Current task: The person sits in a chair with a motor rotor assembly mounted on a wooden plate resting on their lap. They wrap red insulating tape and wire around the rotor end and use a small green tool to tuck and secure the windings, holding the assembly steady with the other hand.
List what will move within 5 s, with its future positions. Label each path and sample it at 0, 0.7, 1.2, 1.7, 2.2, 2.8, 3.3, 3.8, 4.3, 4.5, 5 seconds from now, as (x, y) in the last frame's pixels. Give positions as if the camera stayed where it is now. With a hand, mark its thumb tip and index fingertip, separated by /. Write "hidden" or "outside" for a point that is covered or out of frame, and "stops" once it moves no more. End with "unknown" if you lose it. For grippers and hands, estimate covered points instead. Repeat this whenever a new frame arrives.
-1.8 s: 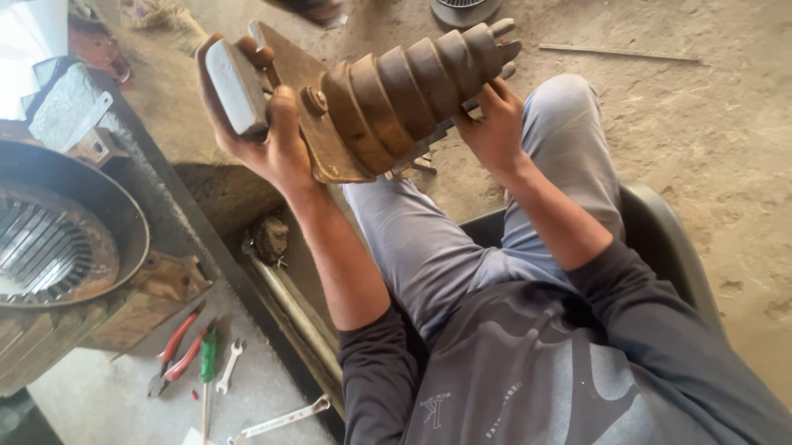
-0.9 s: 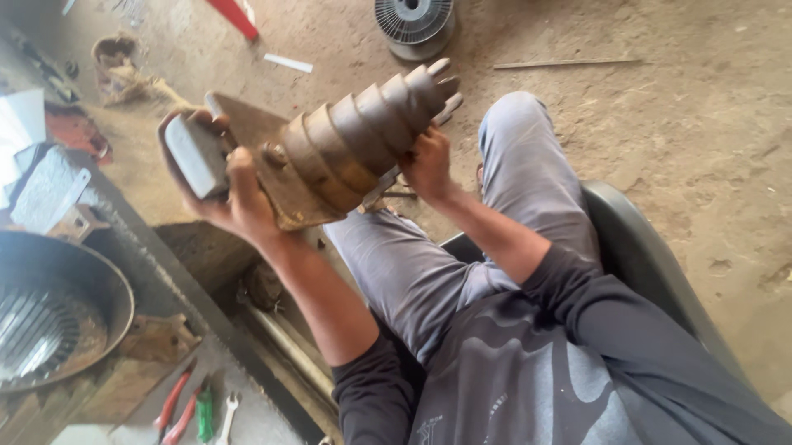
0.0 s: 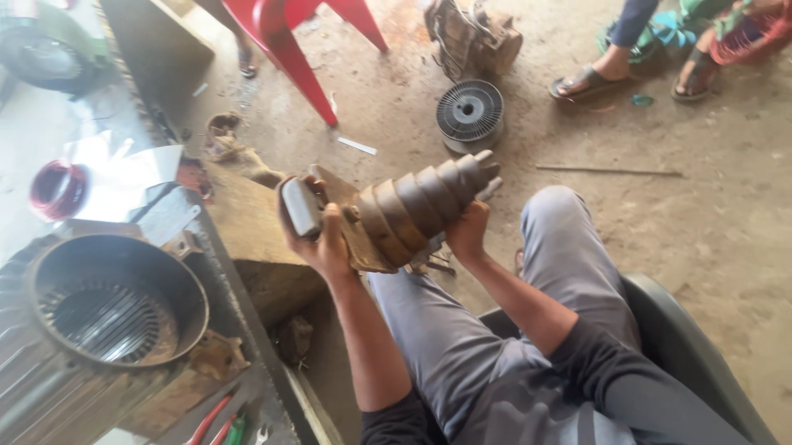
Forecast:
stepped cone winding form on wooden plate: (394, 219) (392, 218) (391, 215) (389, 219) (376, 193) (390, 212) (387, 212) (379, 210) (379, 209) (381, 208) (386, 206)
left hand: (331, 212)/(291, 181) (329, 211)/(291, 177) (329, 211)/(289, 176) (332, 212)/(284, 179) (460, 204)/(425, 151) (467, 185)/(445, 182) (468, 180)/(455, 182) (459, 174)/(439, 175) (462, 173)/(439, 167) (463, 175)/(439, 171) (467, 177)/(447, 176)

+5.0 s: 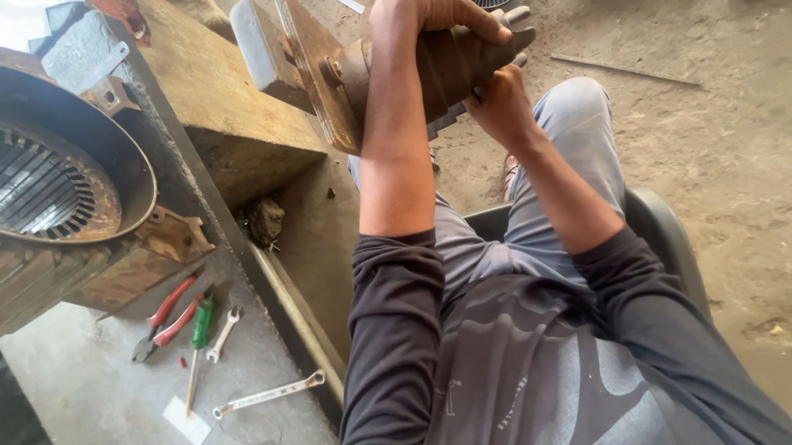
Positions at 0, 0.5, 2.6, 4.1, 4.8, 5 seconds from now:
left hand: (500, 43)/(469, 41) (501, 40)/(472, 37) (497, 42)/(452, 38) (502, 51)/(459, 39) stops
right hand: (463, 84)/(468, 89) (734, 20)/(738, 22) outside (670, 33)/(672, 32) (604, 64)/(623, 55) (591, 63)/(616, 53)

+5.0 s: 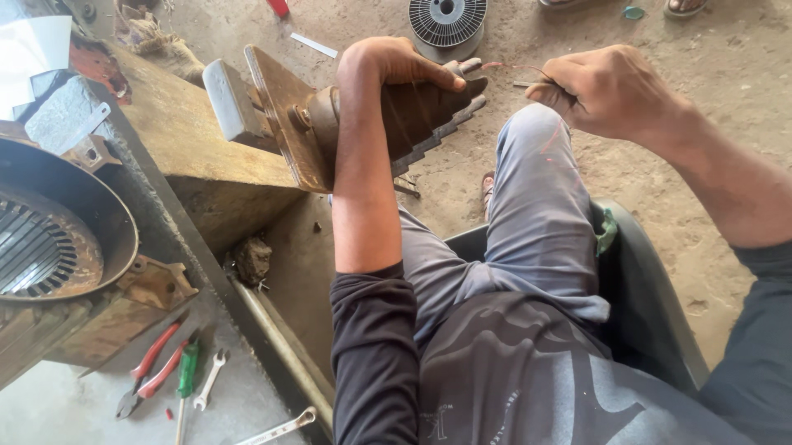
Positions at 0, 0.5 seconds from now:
thin red copper wire: (507, 68) (502, 88)
left hand: (455, 92)/(421, 80) (461, 67)/(426, 73)
right hand: (534, 99)/(555, 88) (515, 92)/(530, 84)

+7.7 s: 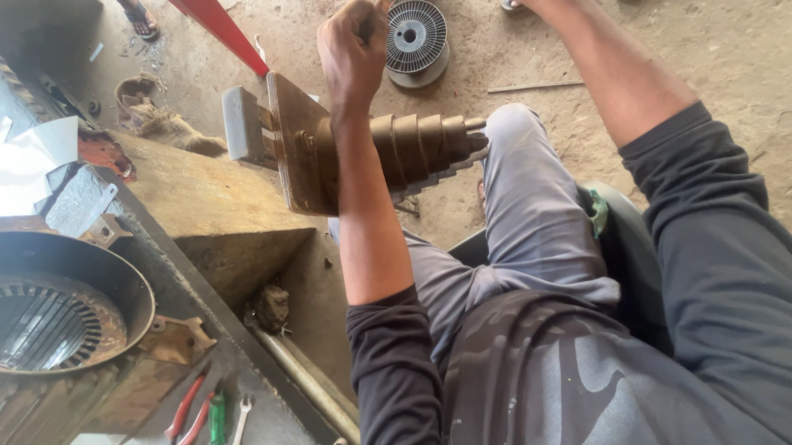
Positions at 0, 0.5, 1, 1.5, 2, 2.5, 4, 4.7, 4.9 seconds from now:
stepped cone winding form on wooden plate: (359, 148) (359, 148) (359, 148) (359, 148) (359, 148) (359, 148) (344, 155) (337, 157) (331, 160)
thin red copper wire: hidden hidden outside outside outside (489, 145) (459, 146) (450, 127) (451, 119)
left hand: (380, 4)/(377, 34) (373, 13)/(368, 41) (375, 4)/(367, 31) outside/(364, 23) (378, 3)/(373, 28) unknown

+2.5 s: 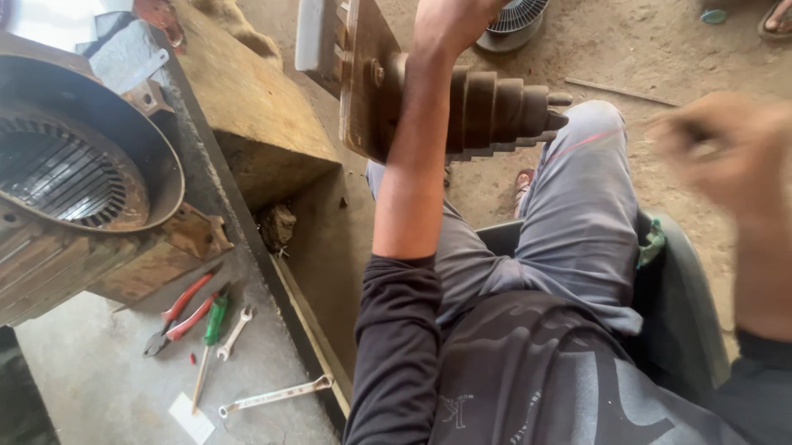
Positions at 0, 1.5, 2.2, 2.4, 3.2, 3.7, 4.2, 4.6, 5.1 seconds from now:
stepped cone winding form on wooden plate: (427, 101) (420, 101) (409, 100) (400, 101) (395, 96) stops
thin red copper wire: (582, 142) (550, 133) (556, 109) (565, 100) (613, 71) stops
small green rag: (652, 242) (652, 242) (652, 242) (652, 242) (644, 201) (628, 205) (628, 183) (639, 185) (623, 186)
right hand: (655, 129)/(661, 129) (557, 135)/(560, 134) (553, 119)/(566, 105) (566, 107)/(575, 90) (660, 217)/(663, 212) (644, 199)/(650, 182) (645, 200)/(641, 191) (644, 191)/(655, 161) (636, 202)/(632, 186)

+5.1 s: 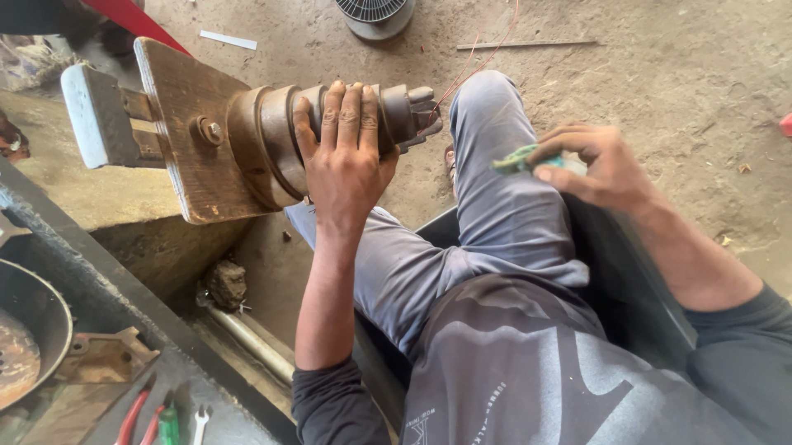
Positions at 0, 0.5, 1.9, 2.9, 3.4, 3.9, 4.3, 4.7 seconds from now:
thin red copper wire: (463, 70) (463, 70) (463, 70) outside outside (557, 9) (564, 17) (572, 24)
small green rag: (526, 161) (518, 179) (511, 161) (463, 152) (467, 158) (464, 156) (451, 129) (452, 126)
left hand: (383, 142)/(368, 92) (383, 138)/(367, 91) (386, 139)/(366, 82) (386, 145)/(366, 91) (379, 142)/(365, 92) (380, 142)/(365, 91) (387, 153)/(365, 92) (407, 159)/(370, 92)
right hand: (542, 172)/(534, 159) (530, 187)/(525, 172) (516, 146)/(499, 139) (469, 148)/(451, 123) (457, 145)/(453, 130) (463, 146)/(448, 127) (467, 105)/(455, 104) (478, 110)/(456, 98)

